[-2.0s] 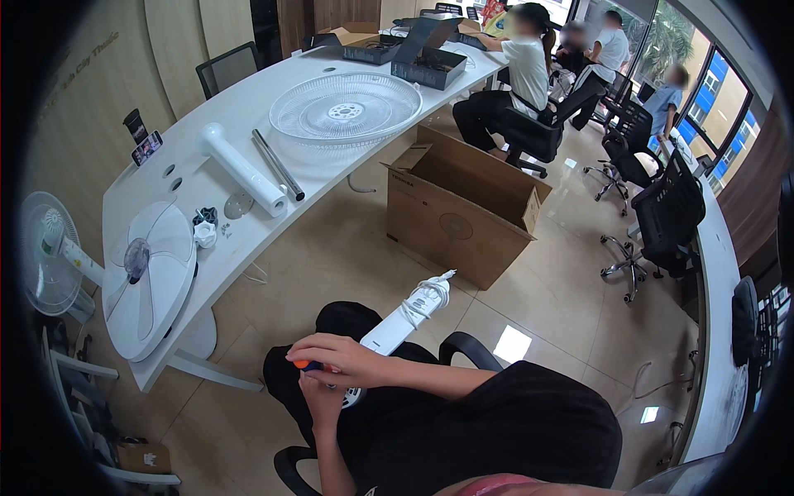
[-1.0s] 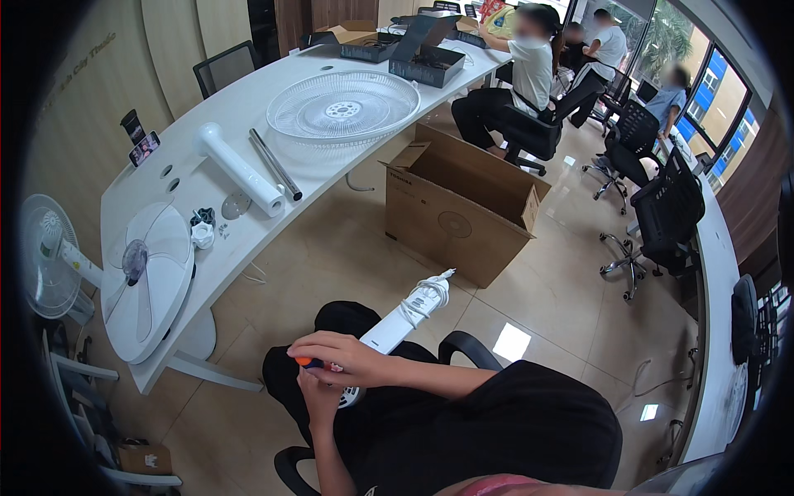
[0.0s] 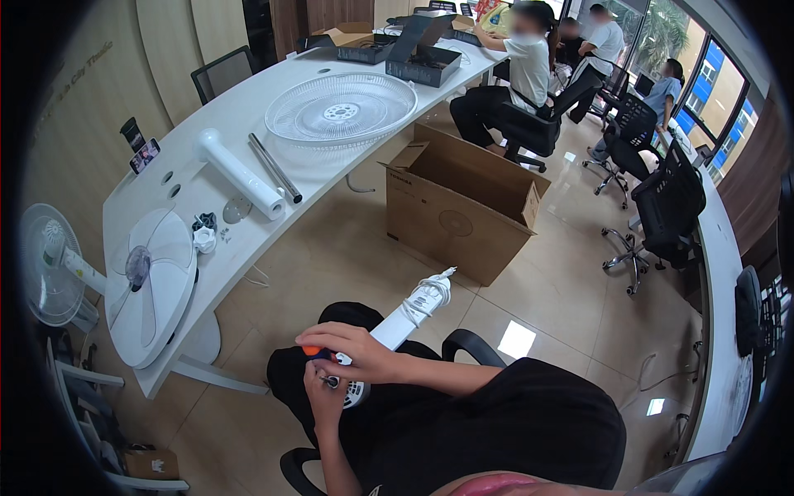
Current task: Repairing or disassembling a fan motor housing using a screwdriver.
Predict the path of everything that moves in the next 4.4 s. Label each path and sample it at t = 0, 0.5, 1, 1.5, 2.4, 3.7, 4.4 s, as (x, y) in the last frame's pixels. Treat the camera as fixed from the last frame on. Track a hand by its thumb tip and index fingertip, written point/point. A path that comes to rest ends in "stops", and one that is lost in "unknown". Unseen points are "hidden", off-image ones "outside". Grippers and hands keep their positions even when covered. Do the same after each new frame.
orange and blue screwdriver: (320, 353) (326, 350) (335, 348) (334, 351) (341, 348) stops
left hand: (348, 373)/(335, 364) (347, 373)/(335, 362) (352, 365)/(345, 356) (354, 371)/(347, 362) (364, 369)/(347, 352) stops
right hand: (319, 367)/(299, 343) (325, 363)/(306, 338) (334, 361)/(315, 336) (334, 364)/(316, 339) (347, 353)/(331, 332) (347, 359)/(335, 338) (341, 360)/(330, 339)

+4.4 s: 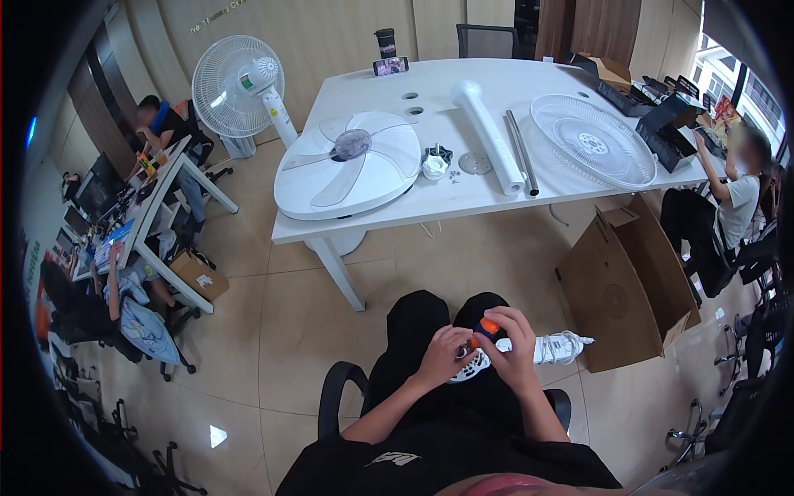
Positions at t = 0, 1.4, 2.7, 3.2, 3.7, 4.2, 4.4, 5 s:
right hand: (477, 337)/(487, 315) (500, 321)/(496, 298) (467, 343)/(481, 315) (482, 329)/(487, 300) (475, 334)/(486, 307) (486, 326)/(484, 300) (492, 325)/(490, 298) (495, 327)/(493, 300)

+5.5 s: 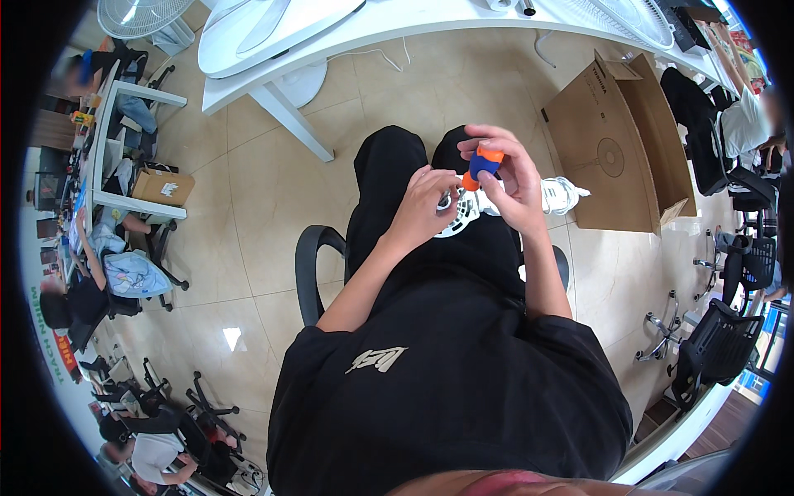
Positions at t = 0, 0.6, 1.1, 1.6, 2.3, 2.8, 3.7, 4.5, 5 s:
orange and blue screwdriver: (481, 166) (479, 162) (478, 177) (462, 172) (484, 177) (466, 173) (475, 169) (477, 168) (487, 171)
left hand: (454, 203)/(458, 185) (454, 201)/(457, 182) (460, 207)/(458, 192) (459, 204)/(459, 184) (462, 203)/(469, 185) (463, 195)/(462, 175) (465, 197)/(460, 181) (465, 196)/(468, 183) (476, 201)/(474, 189)
right hand: (482, 174)/(478, 143) (477, 169)/(476, 148) (453, 197)/(466, 154) (451, 198)/(458, 165) (456, 197)/(463, 172) (451, 194)/(472, 161) (455, 188)/(473, 152) (457, 188)/(479, 141) (471, 186)/(496, 149)

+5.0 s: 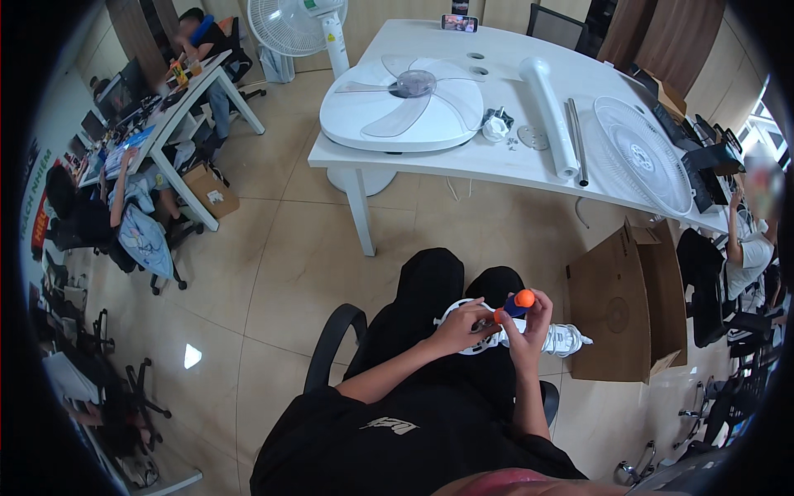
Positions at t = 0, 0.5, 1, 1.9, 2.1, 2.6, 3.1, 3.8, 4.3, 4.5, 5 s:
left hand: (496, 329)/(497, 319) (482, 323)/(488, 316) (487, 329)/(494, 321) (486, 333)/(490, 322) (484, 325)/(488, 317) (489, 328)/(492, 316) (483, 328)/(486, 319) (488, 325)/(481, 319) (485, 317)/(481, 314) (489, 326)/(482, 317) (485, 331)/(491, 316)
right hand: (499, 314)/(527, 289) (490, 312)/(516, 285) (499, 316)/(522, 286) (495, 315)/(518, 283) (504, 312)/(519, 280) (491, 315)/(524, 282) (484, 320)/(511, 287) (491, 316)/(507, 290) (490, 308)/(513, 280) (496, 311)/(514, 280) (499, 305)/(514, 278)

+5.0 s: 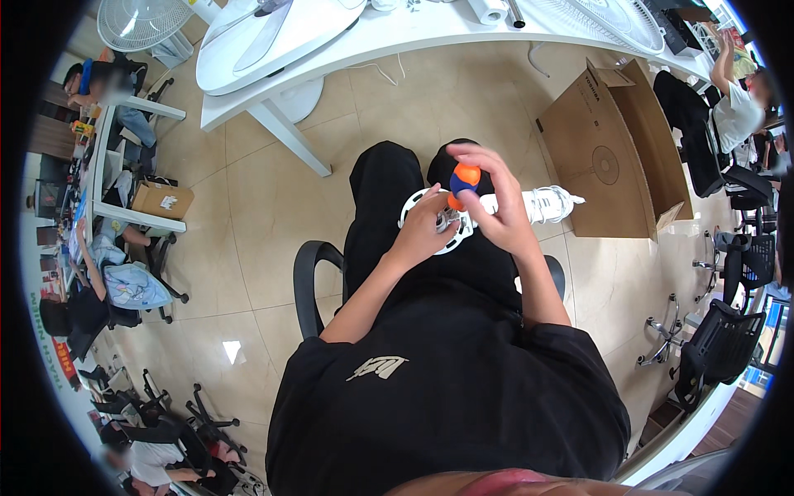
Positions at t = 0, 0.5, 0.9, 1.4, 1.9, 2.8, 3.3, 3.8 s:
orange and blue screwdriver: (463, 184) (475, 191) (474, 179) (475, 179) (472, 184) (477, 203) (459, 208) (457, 208)
left hand: (460, 221)/(461, 202) (461, 218)/(459, 206) (460, 214)/(456, 202) (461, 211)/(454, 200) (458, 215)/(455, 202) (467, 223)/(473, 203) (420, 55)/(414, 43) (413, 23)/(415, 13)
right hand: (456, 195)/(464, 159) (463, 195)/(477, 166) (460, 185)/(476, 155) (465, 186)/(478, 156) (465, 190)/(476, 159) (466, 176)/(459, 162) (443, 192)/(435, 178) (441, 196)/(432, 181)

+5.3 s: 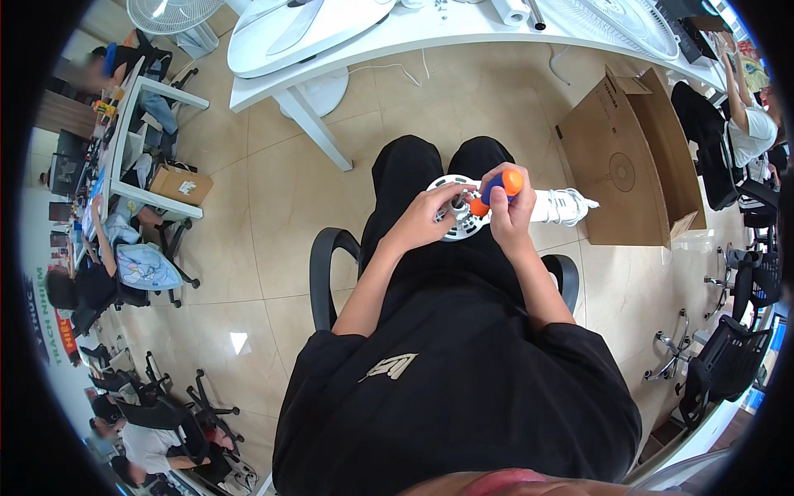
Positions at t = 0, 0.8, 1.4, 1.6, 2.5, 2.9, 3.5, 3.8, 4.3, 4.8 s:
orange and blue screwdriver: (495, 192) (469, 195) (469, 203) (469, 207) (465, 217) (464, 221) (477, 216) (462, 220) (466, 204) (470, 215)
left hand: (450, 215)/(472, 186) (463, 221)/(461, 198) (466, 220)/(457, 207) (468, 226)/(461, 204) (468, 229)/(461, 207) (472, 231)/(460, 205) (468, 235)/(466, 200) (465, 238)/(464, 210) (458, 224)/(462, 197) (469, 237)/(469, 212)
right hand: (487, 185)/(492, 170) (458, 208)/(462, 172) (455, 212)/(469, 187) (459, 221)/(468, 195) (467, 221)/(459, 210) (462, 235)/(459, 215) (457, 235)/(461, 203) (458, 233)/(454, 205) (469, 212)/(462, 190) (459, 231)/(459, 201)

